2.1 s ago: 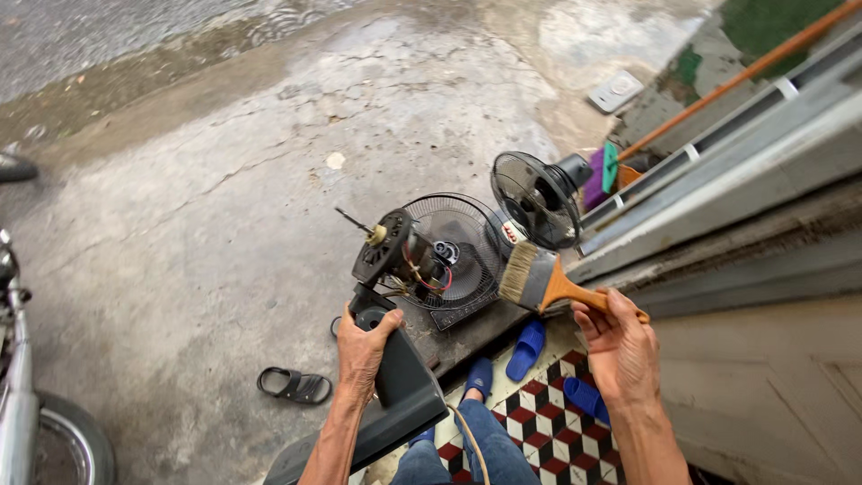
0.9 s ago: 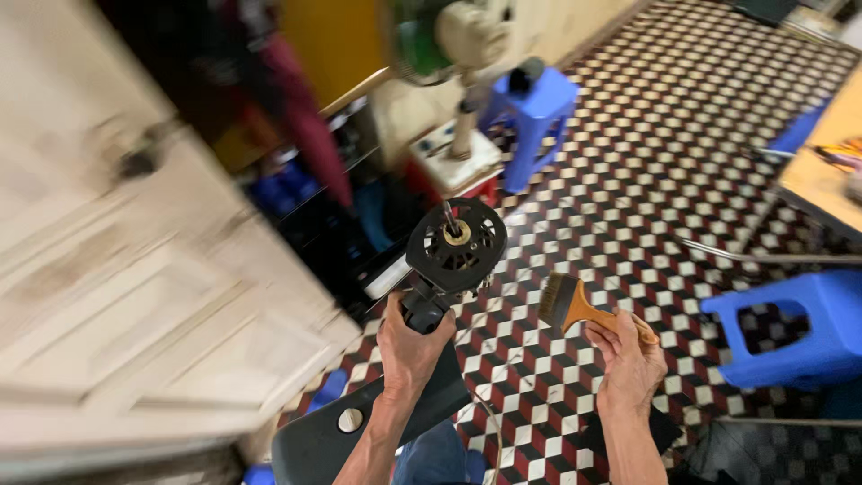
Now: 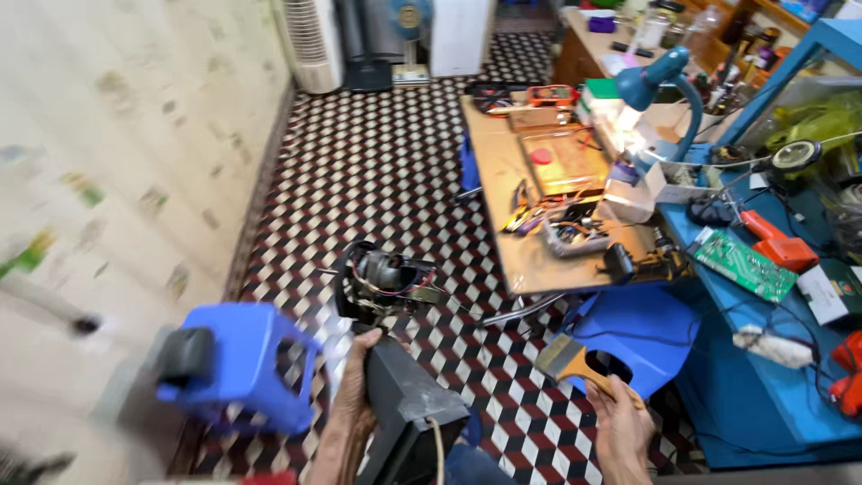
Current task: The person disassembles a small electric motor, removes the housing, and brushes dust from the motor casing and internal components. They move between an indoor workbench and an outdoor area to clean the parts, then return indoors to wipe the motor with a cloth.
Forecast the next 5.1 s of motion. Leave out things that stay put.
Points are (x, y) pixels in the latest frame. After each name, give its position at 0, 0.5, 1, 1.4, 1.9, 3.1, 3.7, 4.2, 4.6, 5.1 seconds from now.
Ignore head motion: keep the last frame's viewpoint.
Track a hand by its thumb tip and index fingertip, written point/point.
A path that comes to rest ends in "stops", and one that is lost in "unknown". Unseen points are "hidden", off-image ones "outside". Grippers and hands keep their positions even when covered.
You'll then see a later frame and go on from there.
dark gray fan stand with exposed motor: (388, 353) (397, 173) (408, 87) (451, 70) (494, 65) (533, 86) (523, 102) (518, 96) stops
paintbrush with orange handle: (579, 365) (581, 247) (570, 231) stops
round red lid: (541, 156) (541, 156) (541, 156) (541, 156) (541, 156) (556, 169) stops
open tin can: (624, 175) (624, 175) (624, 175) (624, 175) (624, 175) (624, 175) (624, 175) (613, 152) (569, 123) (573, 111)
large white tissue wad: hidden hidden (636, 152) (636, 152) (636, 152) (636, 152) (636, 156) (621, 137) (577, 111) (578, 106)
thin pale stick: hidden hidden hidden hidden hidden (619, 143) (616, 156) (601, 134) (555, 110) (563, 89)
left hand: (374, 331)/(399, 341) (390, 154)/(406, 171) (406, 72)/(415, 90) (453, 58)/(457, 76) (495, 58)/(496, 72) (543, 82)/(533, 93) (528, 99)/(520, 109) (524, 92)/(515, 103) stops
right hand: (616, 377)/(610, 377) (599, 250)/(602, 249) (552, 224)/(571, 234) (565, 158)/(568, 165) (617, 156)/(636, 153) (561, 149)/(582, 152) (617, 173)/(619, 178) (609, 149)/(610, 158) (569, 124)/(569, 135) (568, 116)/(578, 121)

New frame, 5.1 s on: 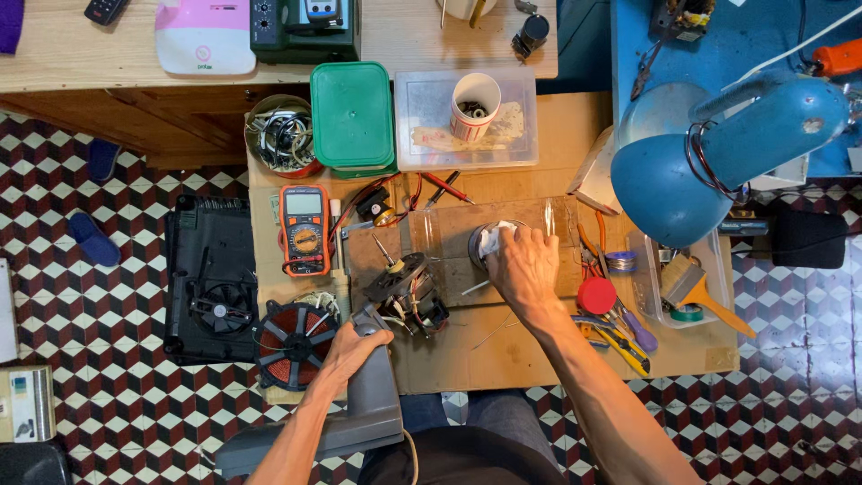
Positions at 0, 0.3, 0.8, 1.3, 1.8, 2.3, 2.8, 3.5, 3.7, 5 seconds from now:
dark gray fan stand with exposed motor: (374, 339) (377, 339) (381, 323) (378, 309) stops
large white tissue wad: (496, 238) (489, 243) (551, 243) (625, 234) (599, 174) stops
small white tissue wad: hidden hidden (502, 247) (502, 247) (502, 247) (493, 250) (496, 250) (496, 247) (531, 238) hidden
left hand: (388, 335)/(381, 330) (392, 334)/(384, 325) (396, 314)/(389, 301) (392, 306)/(380, 292) (401, 302)/(363, 279) (398, 300)/(377, 285) (399, 302)/(381, 286) stops
right hand: (491, 254)/(506, 236) (488, 258)/(500, 236) (559, 247)/(557, 244) (635, 238)/(649, 219) (594, 197)/(603, 166) (498, 249)/(505, 241) (500, 265)/(505, 237) (506, 259)/(505, 248) (546, 239)/(546, 234) (523, 245)/(524, 233)

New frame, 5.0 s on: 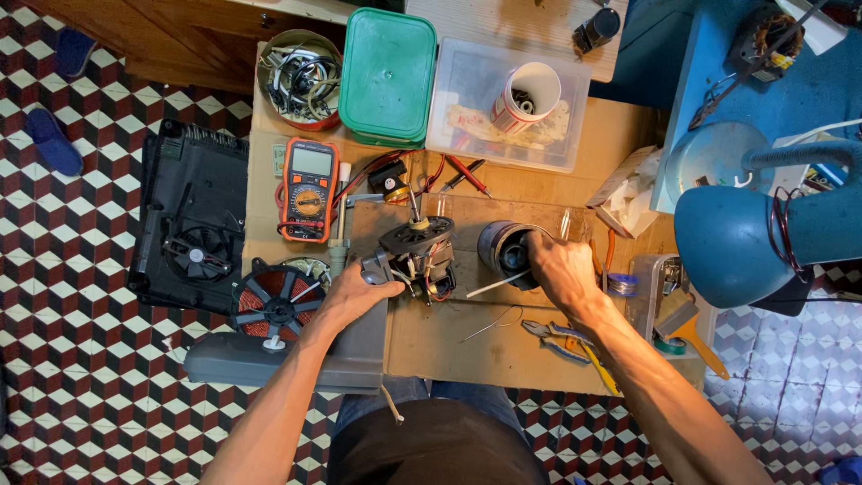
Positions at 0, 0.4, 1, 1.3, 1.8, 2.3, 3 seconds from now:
thin pale stick: (496, 284) (496, 284) (496, 284) (506, 280) (479, 353) (325, 247) hidden
left hand: (399, 288)/(385, 264) (399, 287)/(385, 265) (400, 285)/(384, 265) (401, 288)/(385, 270) (395, 287)/(368, 258) (396, 289)/(353, 253) (402, 290)/(365, 259)
right hand: (537, 253)/(540, 241) (594, 245)/(591, 244) (563, 298)/(558, 291) (474, 285)/(484, 303) (481, 336)/(477, 321) (400, 255)/(403, 253) (322, 134)/(332, 119)

